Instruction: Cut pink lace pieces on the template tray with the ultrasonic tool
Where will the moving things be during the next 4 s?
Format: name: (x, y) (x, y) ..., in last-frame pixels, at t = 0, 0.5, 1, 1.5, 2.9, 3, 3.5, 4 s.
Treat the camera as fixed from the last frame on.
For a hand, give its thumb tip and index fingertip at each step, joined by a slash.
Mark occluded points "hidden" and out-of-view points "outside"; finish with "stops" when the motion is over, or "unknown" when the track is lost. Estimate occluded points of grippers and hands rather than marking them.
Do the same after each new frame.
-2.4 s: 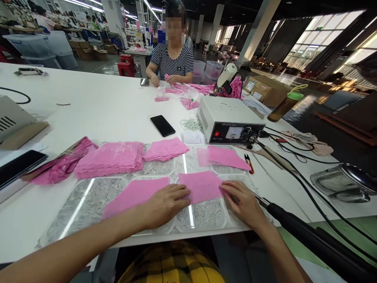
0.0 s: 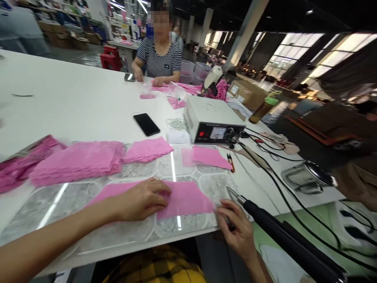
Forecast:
black ultrasonic cutting tool with metal tip: (286, 240) (286, 240) (286, 240) (286, 240) (302, 237) (304, 237) (299, 225) (296, 223)
left hand: (165, 203)/(169, 209) (178, 211)/(190, 206) (177, 212)/(188, 207) (184, 211)/(193, 207) (189, 210)/(201, 207) stops
right hand: (223, 215)/(218, 212) (224, 210)/(218, 205) (216, 202)/(216, 205) (223, 216)/(217, 211) unknown

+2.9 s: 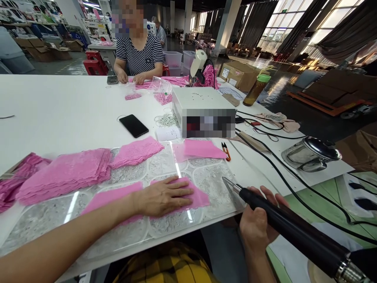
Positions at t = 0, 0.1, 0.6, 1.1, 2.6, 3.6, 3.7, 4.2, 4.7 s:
black ultrasonic cutting tool with metal tip: (291, 225) (291, 224) (289, 218) (286, 216) (251, 211) (181, 223) (182, 223) (180, 224) (177, 227)
left hand: (181, 208)/(194, 203) (181, 208)/(194, 203) (181, 209)/(194, 205) (181, 210)/(193, 204) (145, 211)/(163, 208) (138, 219)/(156, 218) (138, 219)/(155, 218) (138, 219)/(155, 217) (125, 219)/(146, 214)

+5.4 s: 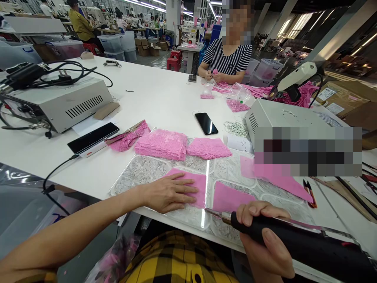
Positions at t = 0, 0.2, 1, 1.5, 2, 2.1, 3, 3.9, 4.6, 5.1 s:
black ultrasonic cutting tool with metal tip: (300, 241) (300, 241) (295, 236) (294, 236) (236, 214) (222, 210) (183, 201) (176, 201) stops
right hand: (268, 228)/(266, 216) (267, 227)/(266, 216) (263, 224)/(263, 214) (264, 221)/(263, 211) (223, 208)/(224, 198) (205, 202)/(207, 193) (168, 194)/(170, 185) (162, 198)/(166, 189) stops

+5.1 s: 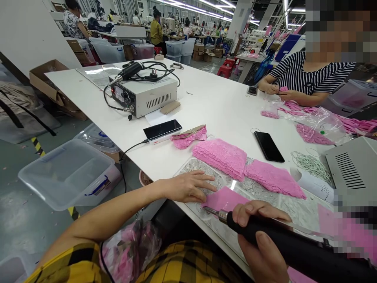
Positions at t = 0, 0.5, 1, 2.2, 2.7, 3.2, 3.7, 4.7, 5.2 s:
black ultrasonic cutting tool with metal tip: (292, 244) (291, 242) (288, 240) (286, 235) (291, 236) (322, 216) (314, 211) (307, 213) (301, 214)
left hand: (203, 203)/(202, 204) (197, 194)/(202, 204) (197, 194)/(201, 205) (194, 192)/(201, 204) (192, 191)/(201, 202) (209, 205)/(216, 203) (208, 204)/(213, 205) (199, 203)/(208, 207) (193, 204)/(204, 207)
right hand: (263, 228)/(264, 217) (261, 227)/(265, 216) (258, 224)/(261, 214) (255, 213)/(259, 207) (265, 212)/(270, 208) (282, 193)/(289, 191) (277, 191)/(284, 192) (274, 195)/(280, 194) (268, 198)/(273, 196)

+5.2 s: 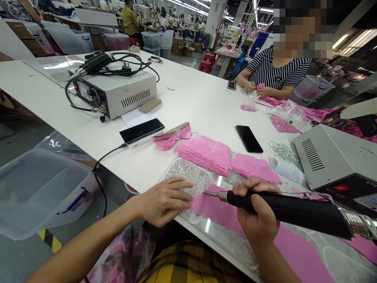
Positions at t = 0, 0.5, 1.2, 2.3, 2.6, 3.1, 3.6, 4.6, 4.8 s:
black ultrasonic cutting tool with metal tip: (283, 208) (275, 215) (285, 212) (318, 207) (317, 207) (339, 215) (329, 207) (365, 221) (371, 224)
left hand: (181, 210)/(192, 212) (180, 211)/(191, 214) (179, 209)/(193, 212) (206, 193)/(216, 192) (205, 194)/(216, 192) (205, 193)/(215, 193) stops
right hand: (253, 195)/(257, 193) (251, 201)/(254, 196) (256, 197)/(261, 194) (282, 190)/(287, 188) (280, 190)/(286, 190) (300, 196)/(304, 194) (297, 193)/(302, 193) (319, 199)/(324, 200) (324, 201)/(329, 201)

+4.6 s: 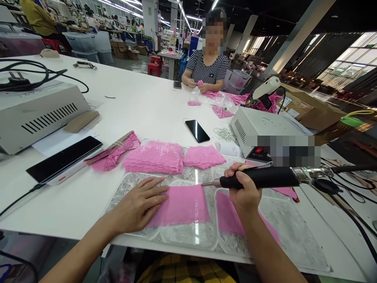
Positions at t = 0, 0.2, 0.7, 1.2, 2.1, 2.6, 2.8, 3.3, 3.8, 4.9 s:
black ultrasonic cutting tool with metal tip: (260, 178) (264, 179) (260, 179) (271, 182) (275, 182) (271, 183) (269, 183) (313, 183) (297, 185) (292, 185)
left hand: (158, 203)/(172, 198) (157, 203)/(171, 198) (157, 202)/(171, 197) (157, 205)/(171, 202) (157, 206)/(170, 202) (157, 205)/(171, 201) (156, 205)/(170, 201) (168, 212)/(183, 207) (232, 235)/(236, 218) (237, 243)/(236, 218)
right hand: (237, 173)/(240, 172) (240, 173)/(243, 171) (239, 173)/(241, 171) (248, 180)/(249, 177) (251, 184)/(250, 179) (247, 188)/(247, 182) (246, 187)/(245, 182) (281, 179)/(282, 176) (271, 181)/(272, 176) (265, 181)/(268, 179)

